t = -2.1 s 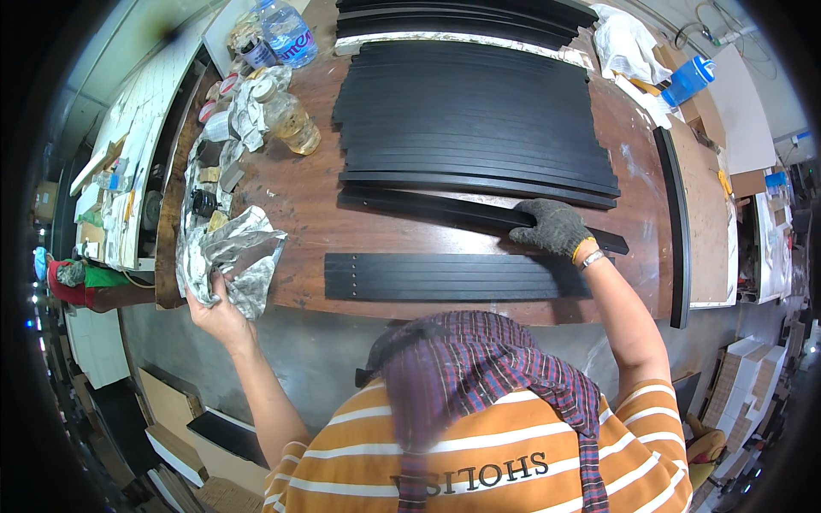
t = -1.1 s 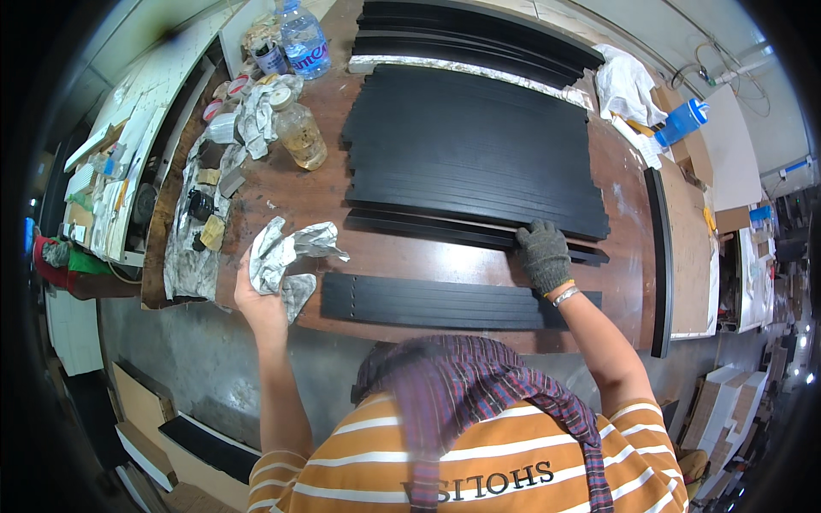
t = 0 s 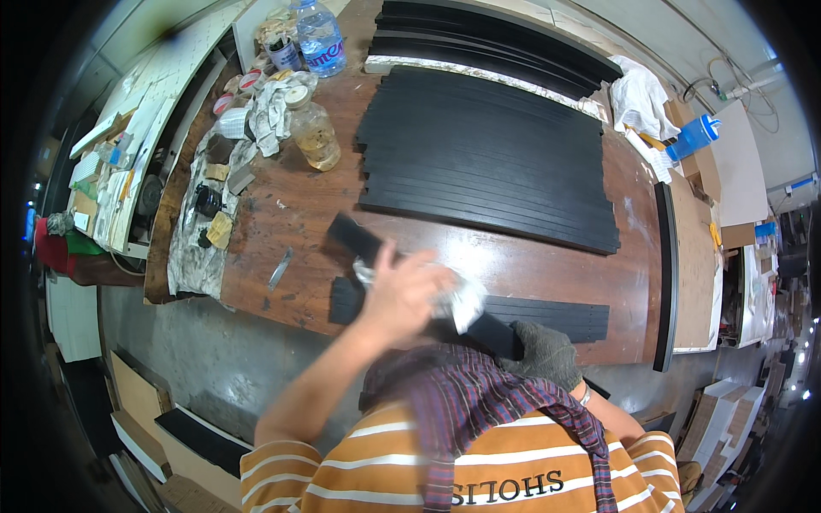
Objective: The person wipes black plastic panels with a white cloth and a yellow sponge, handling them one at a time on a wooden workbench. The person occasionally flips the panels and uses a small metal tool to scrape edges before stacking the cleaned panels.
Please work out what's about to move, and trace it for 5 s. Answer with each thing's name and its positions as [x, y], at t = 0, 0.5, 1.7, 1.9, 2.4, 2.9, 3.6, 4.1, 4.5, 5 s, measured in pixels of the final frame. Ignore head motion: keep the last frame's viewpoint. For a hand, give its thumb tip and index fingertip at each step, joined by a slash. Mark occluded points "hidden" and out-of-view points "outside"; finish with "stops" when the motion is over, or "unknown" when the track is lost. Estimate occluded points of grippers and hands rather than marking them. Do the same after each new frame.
stained white cloth: [452, 295] [380, 288] [337, 292] [331, 270] [271, 226] [341, 207] [348, 206] [308, 227] [278, 243] [287, 136]
long black plastic panel: [462, 318] [445, 338] [447, 348] [451, 341] [461, 273] [471, 268] [452, 273] [473, 287] [458, 294] [454, 293]
left hand: [419, 280]/[429, 267] [381, 291]/[374, 280] [393, 315]/[393, 302] [403, 306]/[404, 295] [275, 210]/[281, 201] [324, 178]/[333, 170] [337, 163]/[342, 157] [279, 204]/[285, 193] [233, 198]/[246, 201] [309, 93]/[293, 87]
right hand: [500, 357]/[514, 333] [506, 372]/[516, 354] [510, 379]/[519, 362] [506, 376]/[514, 358] [507, 369]/[519, 346] [504, 363]/[525, 342] [503, 352]/[522, 332] [510, 337]/[528, 318] [503, 343]/[516, 326] [505, 342]/[516, 327]

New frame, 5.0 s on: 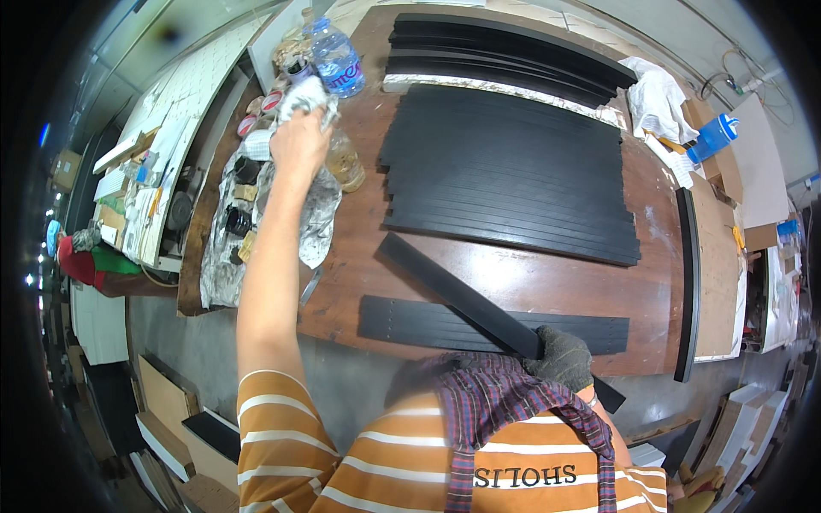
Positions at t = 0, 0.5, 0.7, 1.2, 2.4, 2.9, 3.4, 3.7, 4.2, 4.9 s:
stained white cloth: [312, 160] [304, 228] [294, 233] [292, 207] [376, 201] [495, 249] [540, 221] [487, 255] [484, 176] [318, 280]
long black plastic panel: [477, 308] [483, 308] [480, 304] [484, 286] [483, 259] [500, 196] [516, 200] [604, 211] [620, 237] [653, 196]
clear bottle of yellowish liquid: [339, 156] [291, 179] [257, 170] [304, 178] stops
left hand: [330, 119]/[314, 112] [243, 198]/[252, 195] [221, 205]/[231, 201] [265, 148]/[248, 138] [406, 233]/[407, 210] [499, 292]/[518, 271] [542, 214]/[548, 195] [533, 254]/[527, 240] [518, 221]/[519, 199] [271, 270]/[264, 256]
right hand: [526, 355]/[537, 340] [524, 355]/[534, 340] [523, 354]/[534, 340] [516, 354]/[534, 341] [513, 335]/[533, 317] [519, 294]/[546, 265] [564, 203]/[588, 187] [653, 145]/[655, 148] [703, 219]/[694, 165] [657, 207]/[619, 195]

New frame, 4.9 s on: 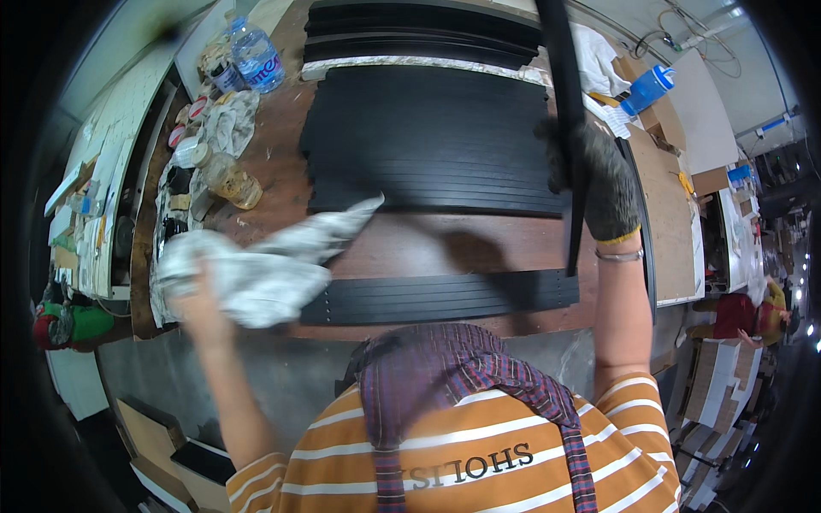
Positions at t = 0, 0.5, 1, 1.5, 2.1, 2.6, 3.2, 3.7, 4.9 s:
stained white cloth: [250, 272] [197, 309] [267, 304] [252, 255] [286, 227] [272, 193] [415, 198] [286, 282] [388, 255]
long black plastic panel: [571, 128] [435, 219] [468, 225] stops
long black plastic panel: hidden hidden hidden [431, 269] [421, 274] [436, 256] [459, 147] [539, 196] [527, 202]
long black plastic panel: hidden hidden hidden [424, 259] [439, 276] stops
left hand: [204, 268]/[197, 257] [146, 302]/[139, 288] [246, 291]/[222, 275] [226, 249]/[218, 233] [260, 234]/[276, 202] [260, 200]/[269, 183] [426, 194]/[436, 185] [294, 284]/[303, 271] [415, 277]/[421, 261]
right hand: [577, 139]/[538, 137] [485, 235]/[484, 220] [479, 279]/[484, 270] [481, 255]/[484, 251] [465, 313]/[484, 281] [484, 314]/[511, 285] [530, 117]/[513, 105] [670, 139]/[642, 128] [577, 142]/[548, 147]

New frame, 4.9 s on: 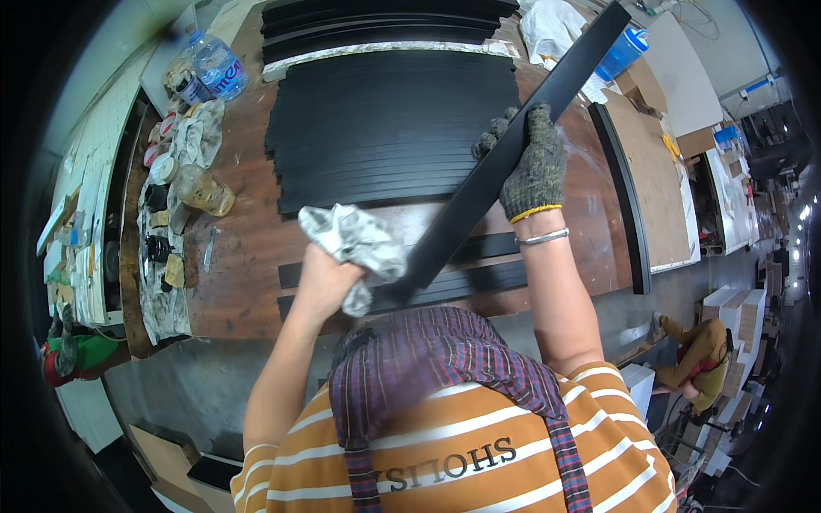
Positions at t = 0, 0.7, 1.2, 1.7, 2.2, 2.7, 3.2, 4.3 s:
stained white cloth: [355, 244] [398, 242] [400, 245] [382, 244] [368, 250] [401, 247] [389, 221] [193, 302]
long black plastic panel: [494, 173] [480, 171] [482, 176] [483, 184] [555, 162] [515, 176] [498, 139] [415, 210]
left hand: [386, 263]/[391, 246] [421, 272]/[430, 243] [423, 279]/[433, 244] [392, 266]/[404, 234] [380, 255]/[381, 240] [428, 256]/[424, 232] [403, 229]/[395, 201] [179, 297]/[179, 285]
right hand: [540, 105]/[511, 114] [507, 112]/[488, 123] [509, 116]/[488, 126] [503, 123]/[491, 131] [618, 118]/[580, 91] [550, 121]/[502, 93] [533, 104]/[477, 104] [449, 219]/[455, 208]

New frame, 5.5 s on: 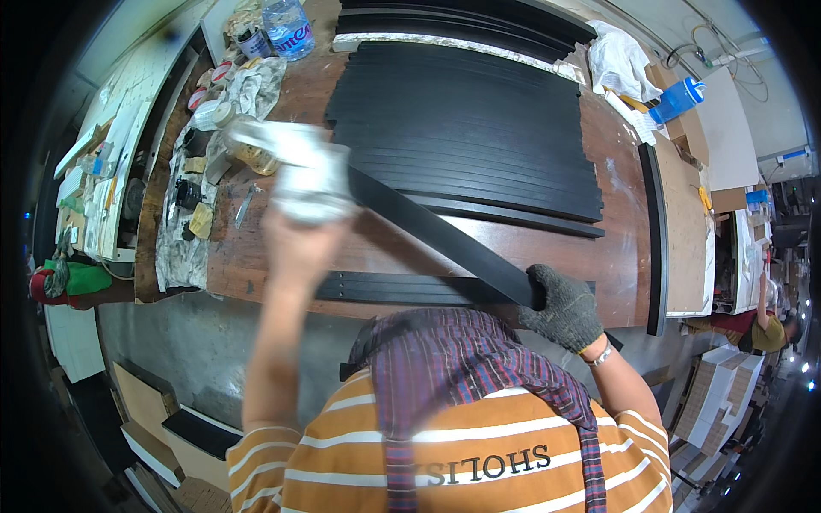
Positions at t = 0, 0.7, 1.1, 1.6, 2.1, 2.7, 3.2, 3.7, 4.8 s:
stained white cloth: [301, 171] [461, 156] [466, 226] [411, 133] [353, 207] [401, 211] [384, 225] [437, 134] [326, 107]
long black plastic panel: [455, 244] [457, 110] [570, 205] [549, 205] [614, 208] [596, 204] [608, 209] [598, 206] [475, 255]
left hand: [335, 214]/[328, 188] [478, 132]/[474, 111] [495, 256]/[504, 197] [443, 193]/[443, 160] [340, 216]/[347, 180] [391, 221]/[399, 189] [405, 225]/[403, 204] [479, 200]/[468, 177] [323, 123]/[324, 110]
right hand: [519, 313]/[531, 275] [470, 231]/[496, 193] [632, 118]/[574, 93] [661, 148]/[635, 139] [738, 205]/[717, 189] [732, 200]/[710, 184] [725, 199]/[705, 178] [619, 161]/[603, 134] [496, 291]/[465, 289]

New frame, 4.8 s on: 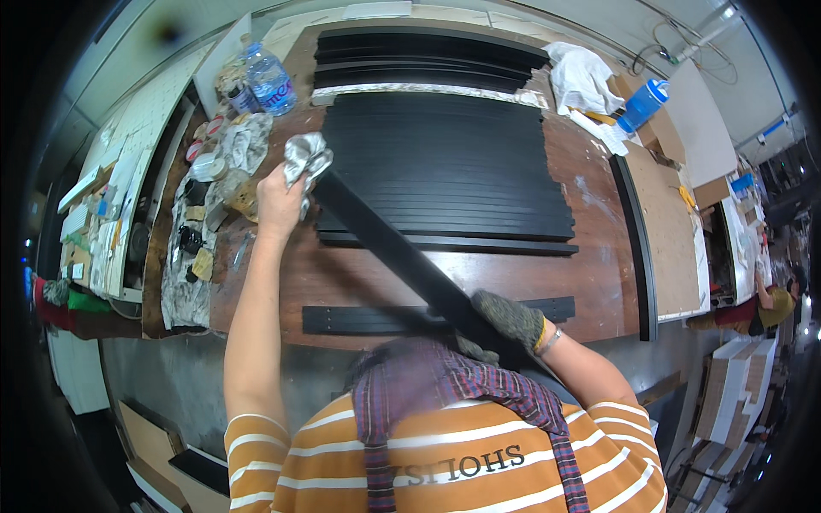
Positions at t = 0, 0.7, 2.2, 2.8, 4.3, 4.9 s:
stained white cloth: [305, 160] [259, 240] [237, 244] [347, 270] [343, 231] [338, 238]
long black plastic panel: [423, 276] [415, 296] [421, 296] [418, 327] [419, 312] [420, 314]
left hand: [304, 175]/[305, 162] [259, 245]/[262, 238] [215, 229]/[227, 228] [348, 265]/[347, 256] [332, 229]/[332, 213] [343, 240]/[338, 223]
right hand: [464, 312]/[440, 314] [482, 329]/[470, 327] [473, 350]/[463, 345] [468, 357]/[457, 347] [460, 353]/[460, 343] [462, 353]/[458, 341]

